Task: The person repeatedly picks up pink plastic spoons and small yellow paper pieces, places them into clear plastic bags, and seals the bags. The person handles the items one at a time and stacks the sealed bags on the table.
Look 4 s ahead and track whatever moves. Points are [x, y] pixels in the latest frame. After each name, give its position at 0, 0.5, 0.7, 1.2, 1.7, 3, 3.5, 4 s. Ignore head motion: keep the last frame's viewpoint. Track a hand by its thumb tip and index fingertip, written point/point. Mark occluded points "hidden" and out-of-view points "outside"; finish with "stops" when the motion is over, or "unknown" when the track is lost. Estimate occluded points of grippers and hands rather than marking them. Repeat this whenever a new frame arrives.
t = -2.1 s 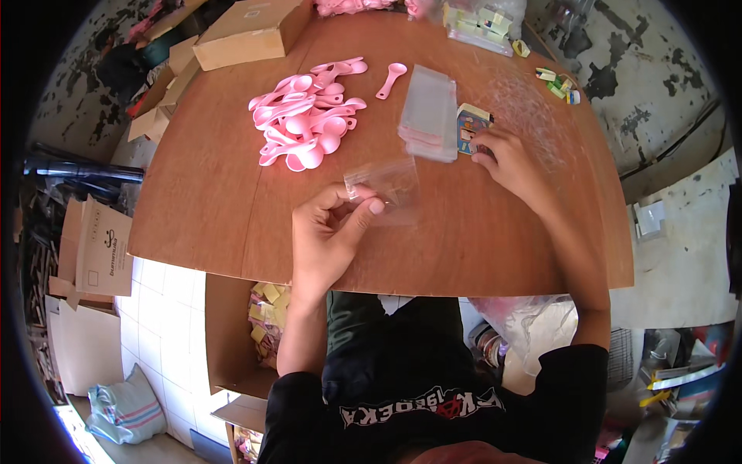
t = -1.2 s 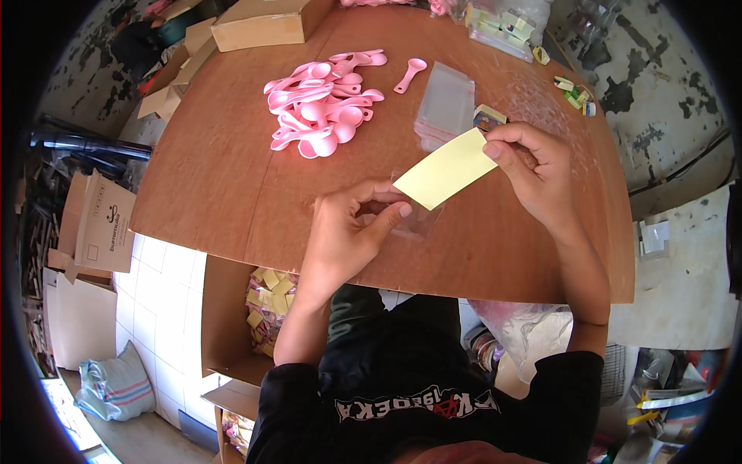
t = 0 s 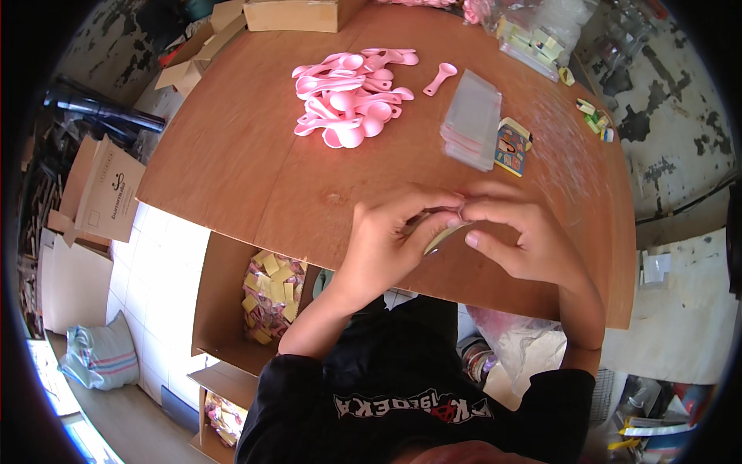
clear plastic bag: [444, 230] [421, 220] [424, 212] [397, 217] [380, 206] [517, 205] [481, 248] [479, 259]
yellow-backed printed card: [441, 235] [411, 238] [408, 240] [381, 243] [366, 239] [489, 215] [462, 277] [458, 288]
pink plastic spoon: [441, 78] [441, 78] [441, 78] [429, 74] [468, 95] [522, 196] [464, 246] hidden
left hand: [449, 216]/[451, 199] [426, 221]/[424, 193] [419, 216]/[416, 189] [392, 222]/[395, 194] [376, 216]/[363, 170] [482, 267]/[459, 162] [472, 223]/[481, 201] [455, 243]/[471, 228]
right hand: [472, 234]/[464, 216] [463, 177]/[446, 166] [454, 88]/[443, 78] [446, 72]/[442, 71] [470, 88]/[485, 52] [534, 193]/[533, 177] [513, 217]/[509, 200] [498, 233]/[500, 222]

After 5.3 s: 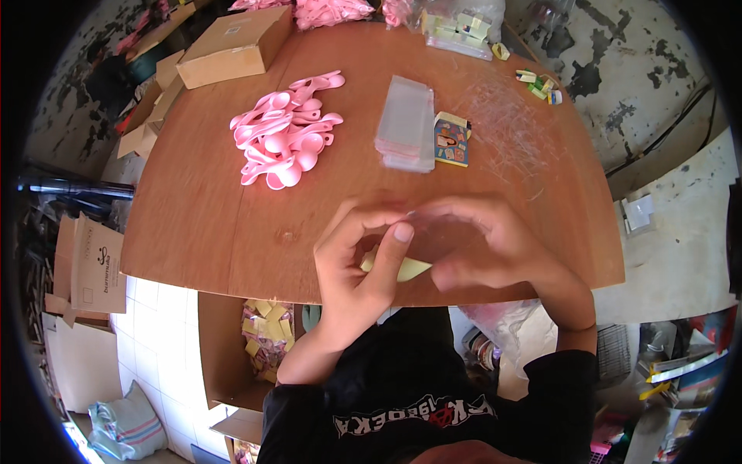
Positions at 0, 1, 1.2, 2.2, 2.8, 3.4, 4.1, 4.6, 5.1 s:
clear plastic bag: [415, 246] [401, 236] [403, 237] [406, 262] hidden hidden hidden hidden hidden
yellow-backed printed card: [400, 267] [398, 249] [403, 251] [404, 274] hidden hidden hidden hidden hidden
left hand: [403, 231]/[402, 215] [389, 220]/[381, 191] [388, 219]/[391, 200] [371, 233]/[384, 223] [388, 256]/[384, 233] [279, 351]/[285, 334] outside outside [431, 348]/[445, 322]
right hand: [439, 263]/[423, 228] [431, 215]/[423, 204] [433, 212]/[424, 201] [440, 229]/[426, 226] [422, 251]/[421, 229] [410, 275]/[394, 237] [410, 252]/[402, 238] [422, 210]/[422, 203] [406, 147]/[410, 144]

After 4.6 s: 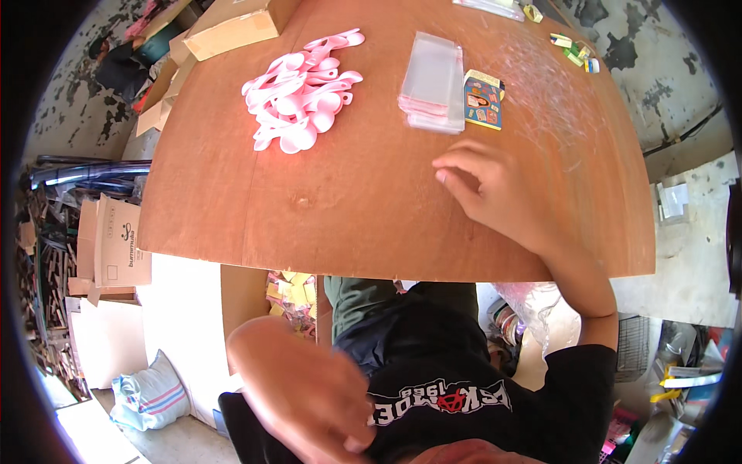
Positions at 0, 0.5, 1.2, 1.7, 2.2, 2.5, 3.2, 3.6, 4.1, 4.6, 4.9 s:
clear plastic bag: hidden [422, 73] [422, 71] [385, 161] [379, 187] [389, 211] [385, 210] [383, 201] [404, 176] [383, 199] [377, 202]
yellow-backed printed card: [482, 101] [482, 101] [482, 101] [475, 95] [480, 86] [422, 111] [394, 127] [389, 143] [361, 204] [340, 243] [335, 242]
pink plastic spoon: hidden hidden hidden hidden hidden hidden hidden hidden [320, 85] [320, 85] [335, 82]
left hand: outside/[363, 463] [447, 334]/[464, 306] [397, 108]/[404, 75] [371, 153]/[365, 133] [375, 167]/[348, 129] [394, 176]/[366, 130] [395, 180]/[366, 128] [397, 179]/[364, 122] [412, 194]/[388, 141] [390, 215]/[362, 159] [376, 213]/[351, 163]
right hand: [442, 176]/[442, 168] [423, 105]/[428, 102] [425, 104]/[424, 106] [484, 122]/[482, 109] [508, 99]/[509, 91] [505, 80]/[500, 73] [450, 91]/[452, 80] [445, 109]/[440, 97] [425, 196]/[410, 186] [398, 156]/[383, 152] [349, 74]/[336, 63]

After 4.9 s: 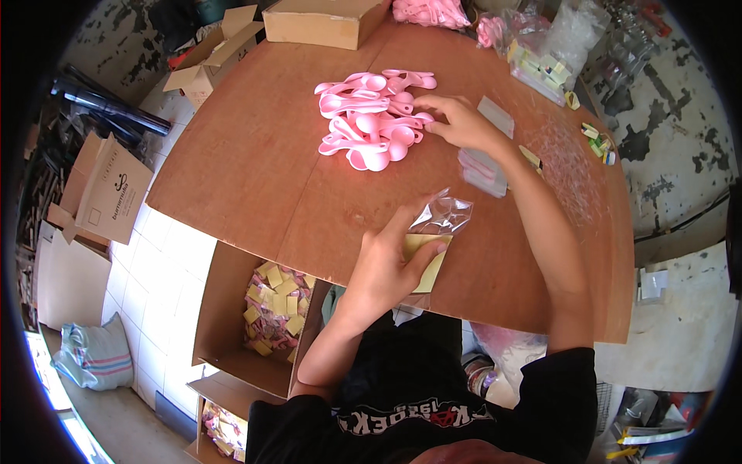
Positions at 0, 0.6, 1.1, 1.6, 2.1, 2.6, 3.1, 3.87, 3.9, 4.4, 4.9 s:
clear plastic bag: [434, 238] [436, 235] [462, 241] [467, 249] [465, 243] [466, 235] [538, 178] [486, 262] [491, 265] [511, 282] [504, 256]
yellow-backed printed card: [425, 261] [429, 260] [458, 265] [466, 268] [458, 265] [459, 257] [526, 194] [487, 285] [489, 284] [494, 303] [486, 276]
pink plastic spoon: [413, 119] [524, 141] [543, 172] [501, 200] [508, 202] [498, 212] [542, 164] [470, 256] [472, 258] [491, 237] [510, 215]
left hand: [439, 247]/[432, 199] [447, 244]/[437, 194] [472, 249]/[461, 202] [477, 254]/[466, 194] [474, 253]/[462, 191] [476, 247]/[462, 175] [480, 242]/[442, 153] [482, 248]/[490, 225] [482, 252]/[490, 229] [491, 266]/[505, 252] [487, 228]/[489, 213]
right hand: [427, 118]/[419, 104] [519, 150]/[505, 124] [557, 146]/[506, 130] [497, 193]/[460, 170] [522, 178]/[507, 163] [515, 187]/[512, 172] [576, 167]/[575, 148] [505, 230]/[508, 217] [507, 235]/[513, 226] [559, 240]/[561, 233] [570, 166]/[569, 153]

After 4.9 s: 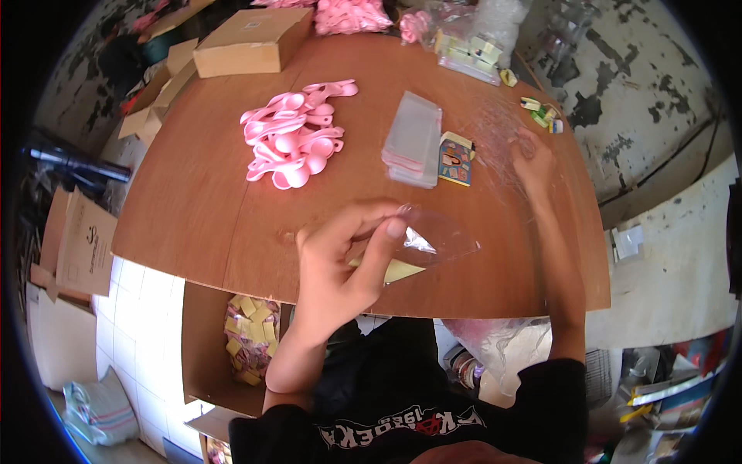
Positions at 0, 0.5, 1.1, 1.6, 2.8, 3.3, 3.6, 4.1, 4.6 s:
clear plastic bag: [417, 246] [438, 188] [392, 210] [395, 230] [346, 364] hidden hidden hidden hidden
yellow-backed printed card: [394, 270] [422, 206] [396, 233] [394, 242] [342, 365] hidden hidden hidden hidden
pink plastic spoon: [408, 202] [422, 173] [373, 204] [374, 201] hidden hidden hidden hidden hidden
left hand: [390, 220]/[392, 205] [389, 193]/[372, 144] [395, 208]/[397, 191] [364, 201]/[375, 188] [315, 360]/[321, 346] [282, 347]/[281, 326] [349, 368]/[367, 352] [378, 175]/[395, 158] [374, 175]/[399, 151]
right hand: [504, 138]/[502, 126] [435, 169]/[441, 162] [409, 190]/[406, 169] [415, 197]/[410, 189] [412, 252]/[403, 233] [406, 178]/[409, 154] [411, 174]/[413, 157] [420, 164]/[418, 147] [417, 168]/[413, 151]

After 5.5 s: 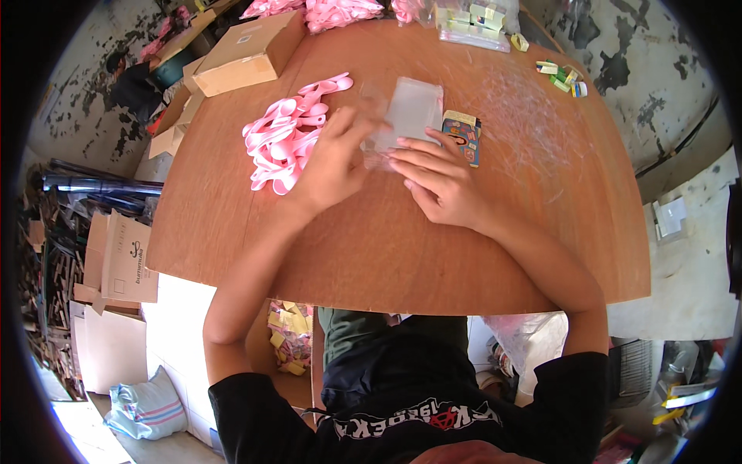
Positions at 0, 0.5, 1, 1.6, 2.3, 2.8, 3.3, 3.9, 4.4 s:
clear plastic bag: [380, 130] [324, 195] [371, 209] [388, 222] [390, 223] [368, 220] [349, 218] [364, 218] [390, 227]
yellow-backed printed card: [463, 138] [460, 139] [450, 135] [386, 184] [362, 242] [341, 247] [324, 251] [345, 248] [373, 249]
pink plastic spoon: hidden hidden hidden hidden [297, 97] [297, 97] [323, 88] [371, 117] [380, 161]
left hand: [367, 150]/[378, 124] [303, 194]/[300, 173] [348, 196]/[341, 166] [381, 217]/[366, 172] [376, 232]/[364, 187] [365, 243]/[336, 199] [342, 236]/[307, 190] [359, 232]/[322, 179] [394, 243]/[356, 175]
right hand: [413, 175]/[396, 160] [474, 163]/[469, 146] [497, 130]/[495, 121] [428, 163]/[423, 152] [394, 222]/[384, 212] [379, 240]/[363, 231] [333, 89]/[319, 84] [380, 114]/[384, 72] [392, 156]/[388, 95]

